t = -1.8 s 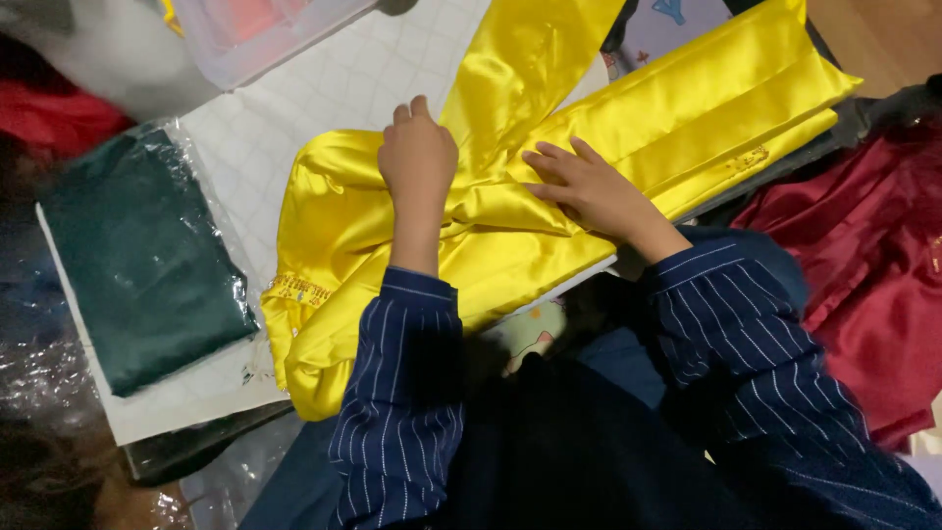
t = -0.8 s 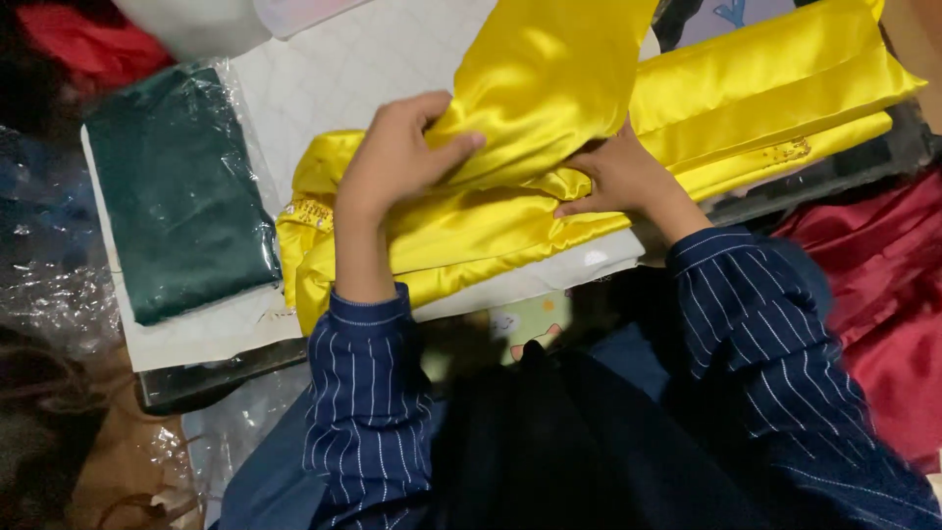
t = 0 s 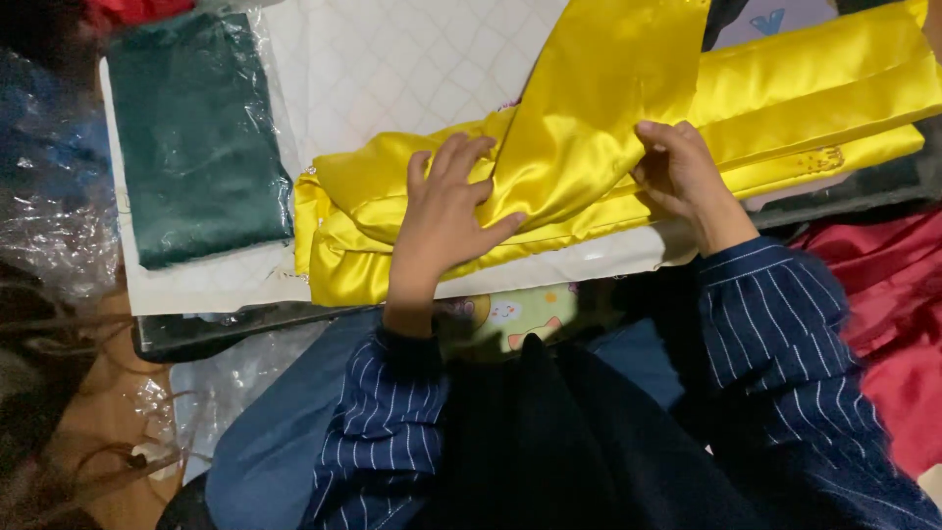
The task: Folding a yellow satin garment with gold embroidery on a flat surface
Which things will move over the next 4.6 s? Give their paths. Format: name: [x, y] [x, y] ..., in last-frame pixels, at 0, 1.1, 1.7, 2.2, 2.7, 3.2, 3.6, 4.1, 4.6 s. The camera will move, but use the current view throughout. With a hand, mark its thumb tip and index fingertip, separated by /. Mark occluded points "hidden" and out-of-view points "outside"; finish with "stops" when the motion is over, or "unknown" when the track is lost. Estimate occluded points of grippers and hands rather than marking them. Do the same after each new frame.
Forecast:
yellow satin garment with gold embroidery: [574, 169] [577, 174] [588, 160] [595, 178] [576, 187] [555, 169] [553, 166] [567, 169] [547, 163]
left hand: [523, 226]/[490, 207] [456, 189]/[434, 184] [563, 214]/[486, 128] [582, 212]/[572, 142] [360, 187]/[308, 190] [337, 198]/[307, 192] [329, 171]/[326, 185] [503, 211]/[485, 160] [462, 171]/[385, 140]
right hand: [640, 120]/[666, 134] [720, 116]/[709, 101] [582, 218]/[564, 206] [624, 162]/[608, 141] [615, 156]/[606, 134] [616, 165]/[612, 146] [611, 123]/[610, 108] [623, 91]/[627, 87] [532, 228]/[539, 240]

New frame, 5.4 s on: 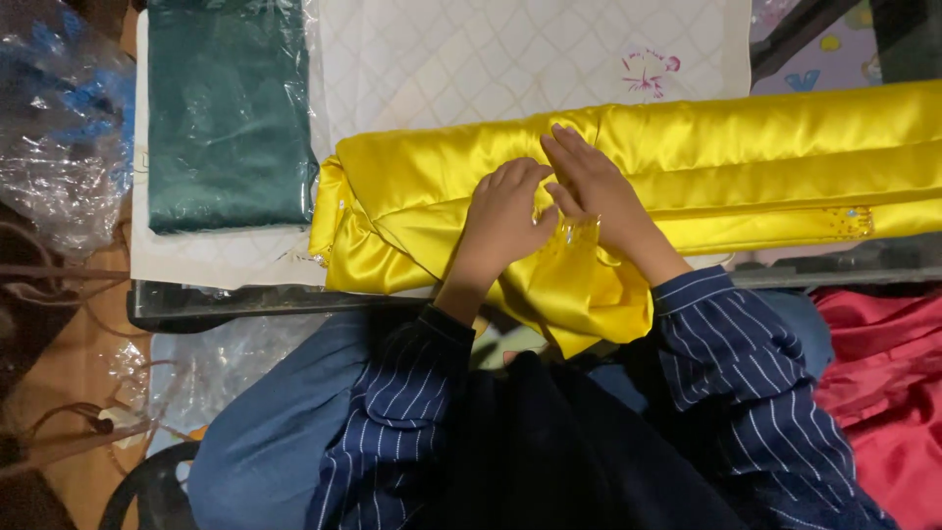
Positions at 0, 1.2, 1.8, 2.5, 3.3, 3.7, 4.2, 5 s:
yellow satin garment with gold embroidery: [640, 177] [647, 165] [624, 170] [599, 190] [592, 186] [616, 196] [647, 184] [614, 174]
left hand: [557, 210]/[550, 174] [510, 152]/[482, 116] [544, 164]/[543, 123] [508, 158]/[503, 130] [504, 147]/[478, 111] [599, 172]/[601, 126] [661, 178]/[661, 119] [716, 158]/[726, 111]
right hand: [551, 186]/[544, 136] [564, 151]/[562, 103] [547, 159]/[537, 112] [570, 152]/[574, 100] [618, 129]/[636, 87] [625, 157]/[626, 116] [687, 139]/[703, 85] [801, 108]/[848, 61]

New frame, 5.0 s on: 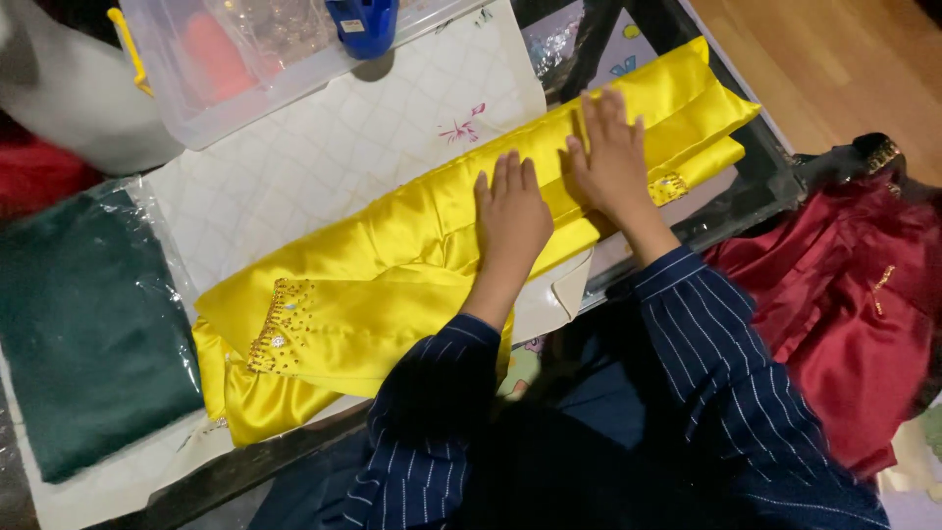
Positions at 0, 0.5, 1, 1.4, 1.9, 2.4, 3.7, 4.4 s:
left hand: [537, 197]/[524, 160] [563, 195]/[545, 153] [567, 198]/[548, 156] [567, 197]/[550, 152] [592, 223]/[586, 183] [553, 210]/[538, 174] [394, 282]/[404, 250] [438, 308]/[403, 306]
right hand: [571, 139]/[584, 93] [601, 135]/[607, 100] [612, 134]/[630, 88] [600, 160]/[597, 129] [608, 143]/[610, 102] [559, 171]/[553, 138] [443, 275]/[446, 270] [545, 153]/[534, 160]

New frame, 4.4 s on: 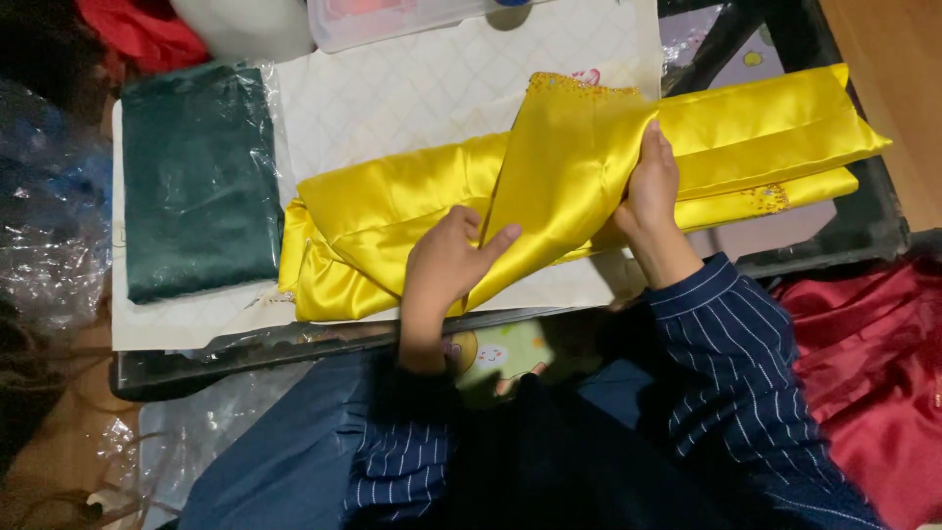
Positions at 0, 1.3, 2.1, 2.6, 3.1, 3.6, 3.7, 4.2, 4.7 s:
yellow satin garment with gold embroidery: [559, 184] [575, 179] [580, 165] [589, 174] [592, 172] [578, 181] stops
left hand: [516, 236]/[476, 230] [524, 147]/[516, 138] [612, 222]/[609, 180] [614, 224]/[593, 164] [613, 229]/[590, 167] [606, 216]/[583, 163] [585, 206]/[569, 161] [511, 217]/[523, 189] [462, 204]/[431, 171]
right hand: [665, 123]/[649, 129] [680, 189]/[690, 184] [756, 134]/[799, 104] [814, 158]/[817, 150] [793, 140]/[804, 129] [621, 158]/[627, 127] [649, 146]/[656, 116] [539, 177]/[536, 135] [513, 186]/[506, 148]

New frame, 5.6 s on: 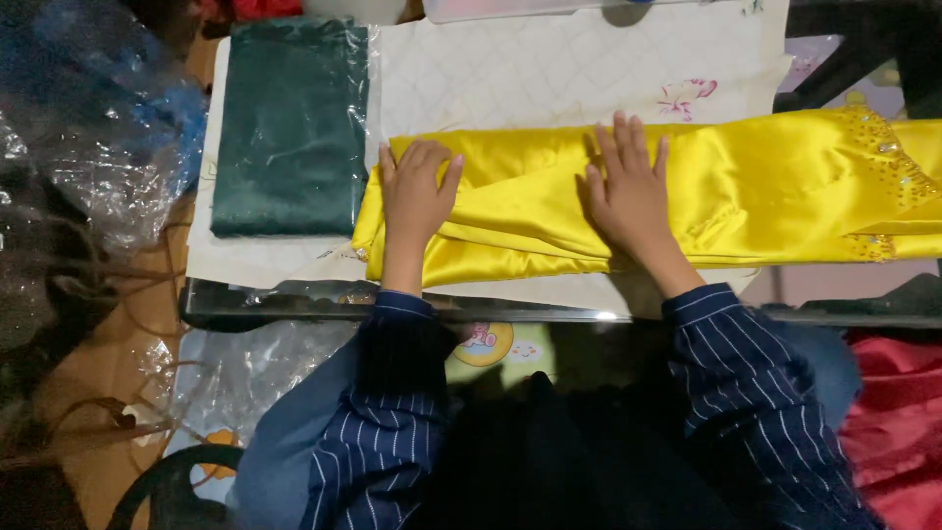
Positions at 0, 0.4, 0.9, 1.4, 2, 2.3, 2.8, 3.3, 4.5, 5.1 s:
yellow satin garment with gold embroidery: [670, 194] [635, 188] [649, 182] stops
left hand: [463, 159]/[452, 159] [453, 193]/[445, 196] [502, 181]/[496, 154] [503, 182]/[496, 155] [621, 247]/[638, 190] [640, 240]/[649, 187] [712, 250]/[748, 199] [699, 251]/[736, 211] [705, 229]/[726, 162] [698, 243]/[723, 164]
right hand: [588, 170]/[598, 126] [503, 198]/[505, 162] [501, 189]/[497, 157] [616, 174]/[618, 138] [669, 174]/[670, 130] [666, 185]/[672, 146] [818, 137]/[839, 95] [808, 168]/[833, 144] [782, 182]/[823, 164] [744, 140]/[757, 107]

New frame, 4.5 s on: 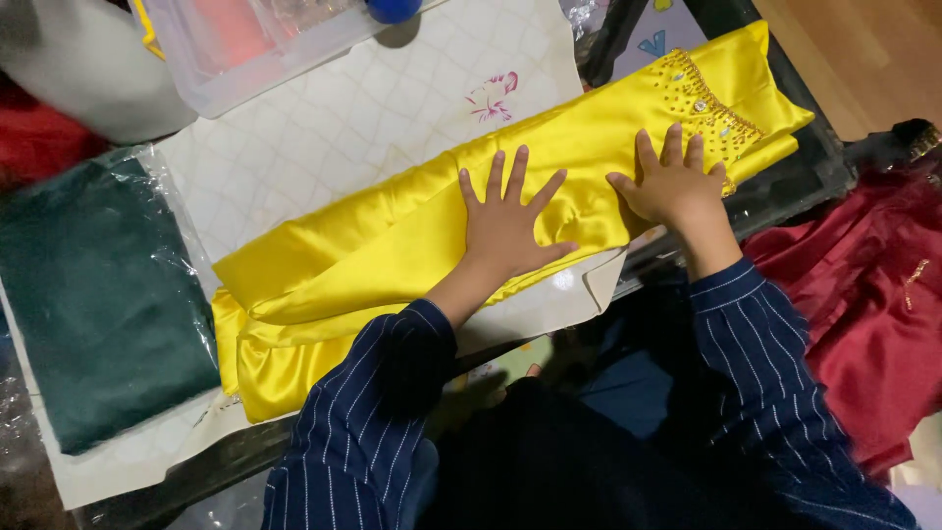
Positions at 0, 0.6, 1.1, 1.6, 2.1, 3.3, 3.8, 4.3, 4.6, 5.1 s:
left hand: [573, 245]/[560, 175] [575, 256]/[560, 176] [602, 244]/[582, 176] [595, 250]/[589, 176] [596, 248]/[586, 175] [529, 238]/[517, 188] [461, 257]/[457, 215] [431, 277]/[424, 233] [401, 270]/[385, 226] [448, 270]/[429, 226]
right hand: [616, 169]/[642, 134] [565, 149]/[562, 113] [581, 162]/[591, 117] [596, 174]/[614, 137] [672, 118]/[705, 74] [535, 183]/[533, 143] [567, 163]/[558, 130] [447, 253]/[424, 215] [451, 243]/[438, 201] [438, 248]/[424, 204]

